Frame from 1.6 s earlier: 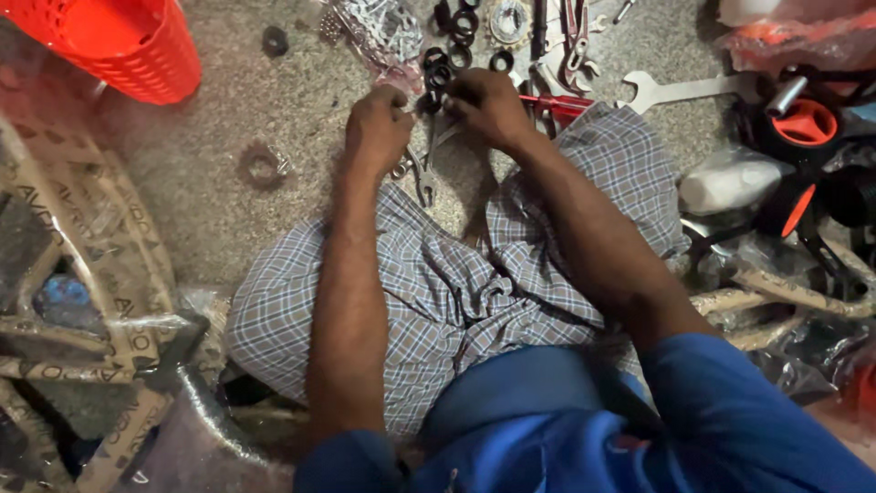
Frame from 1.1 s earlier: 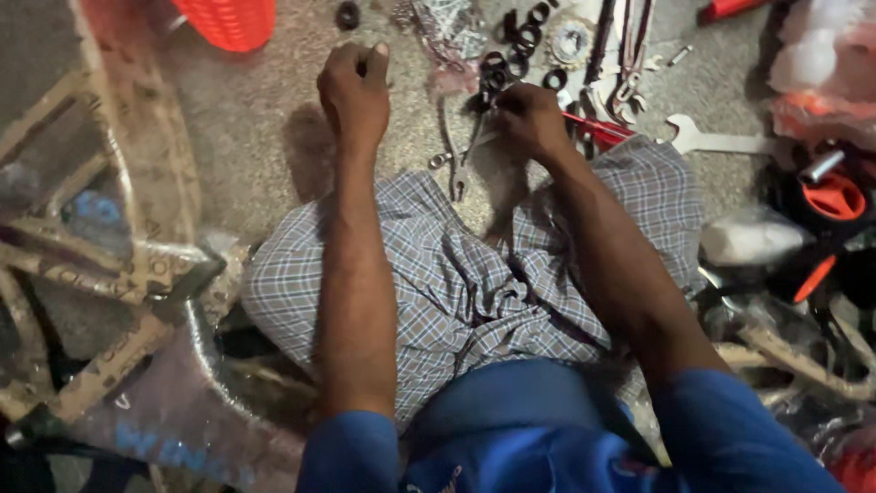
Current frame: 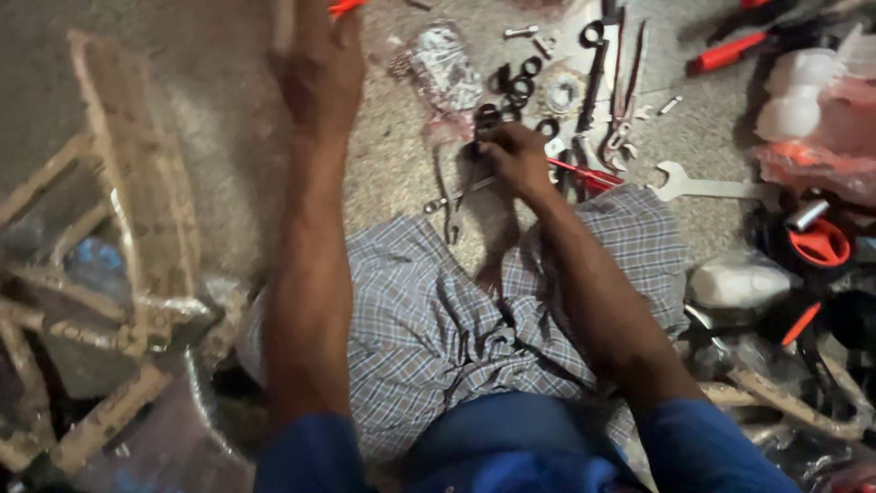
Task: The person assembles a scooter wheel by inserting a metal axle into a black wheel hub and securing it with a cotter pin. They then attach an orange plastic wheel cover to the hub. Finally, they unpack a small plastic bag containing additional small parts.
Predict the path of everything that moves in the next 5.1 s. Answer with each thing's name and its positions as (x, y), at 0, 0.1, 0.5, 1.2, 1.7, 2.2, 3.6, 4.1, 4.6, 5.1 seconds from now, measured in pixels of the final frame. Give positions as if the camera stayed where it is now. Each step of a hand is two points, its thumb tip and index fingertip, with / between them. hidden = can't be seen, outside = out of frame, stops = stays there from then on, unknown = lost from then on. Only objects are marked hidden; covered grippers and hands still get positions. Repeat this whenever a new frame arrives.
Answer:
red plastic basket: (345, 5) hidden hidden hidden hidden hidden (516, 76) stops
left hand: (353, 14)/outside outside unknown
right hand: (484, 149)/(488, 142) (482, 147)/(486, 139) (493, 139)/(492, 123) (483, 148)/(489, 133) (506, 184)/(514, 171) (474, 190)/(482, 177) (429, 177)/(430, 161) (459, 148)/(465, 113) (448, 160)/(453, 130) (480, 136)/(505, 94)

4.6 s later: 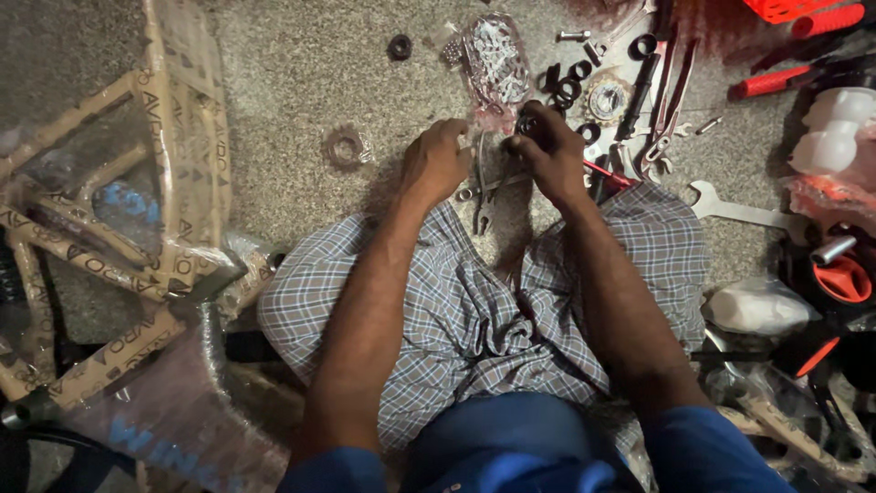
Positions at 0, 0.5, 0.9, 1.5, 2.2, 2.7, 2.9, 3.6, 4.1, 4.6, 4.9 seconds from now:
left hand: (467, 151)/(462, 129) (469, 124)/(455, 113) (489, 176)/(472, 103) (468, 123)/(442, 76) (488, 139)/(453, 85) (482, 170)/(469, 137) (483, 168)/(470, 135) (479, 147)/(464, 117) (480, 159)/(470, 132) (481, 169)/(470, 141) (482, 188)/(478, 164)
right hand: (517, 141)/(526, 113) (556, 120)/(588, 82) (495, 160)/(532, 98) (501, 147)/(546, 88) (502, 152)/(539, 94) (501, 157)/(534, 97) (502, 156)/(531, 99) (590, 116)/(621, 86) (530, 136)/(535, 120) (531, 172)/(529, 156) (524, 196)/(532, 181)

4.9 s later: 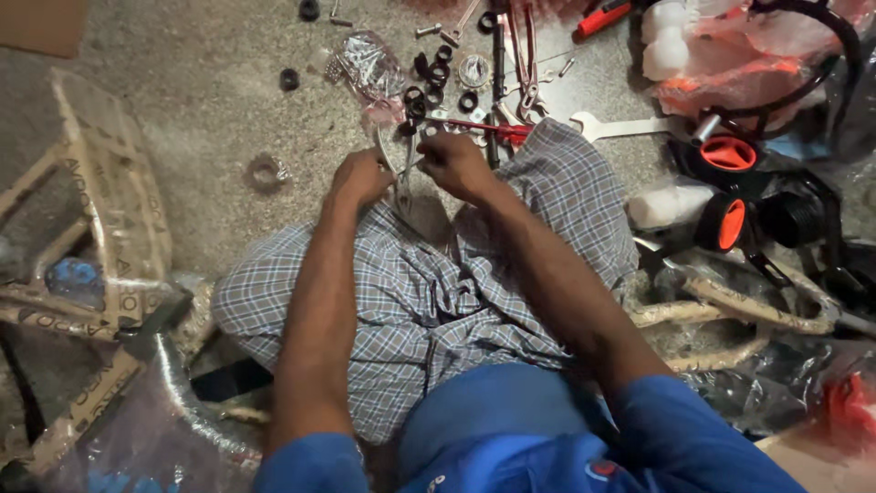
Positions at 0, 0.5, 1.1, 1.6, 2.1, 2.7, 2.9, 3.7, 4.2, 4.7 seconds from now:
left hand: (392, 177)/(385, 161) (394, 173)/(379, 156) (394, 168)/(366, 132) (406, 179)/(393, 160) (418, 164)/(409, 142) (461, 157)/(462, 126) (473, 148)/(475, 120) (441, 156)/(441, 137) (446, 173)/(444, 156) (432, 175)/(438, 153)
right hand: (423, 167)/(424, 153) (417, 181)/(411, 152) (426, 153)/(443, 94) (423, 156)/(434, 109) (428, 152)/(432, 113) (463, 126)/(480, 96) (466, 138)/(476, 111) (431, 144)/(432, 120) (459, 153)/(463, 131) (454, 145)/(464, 116)

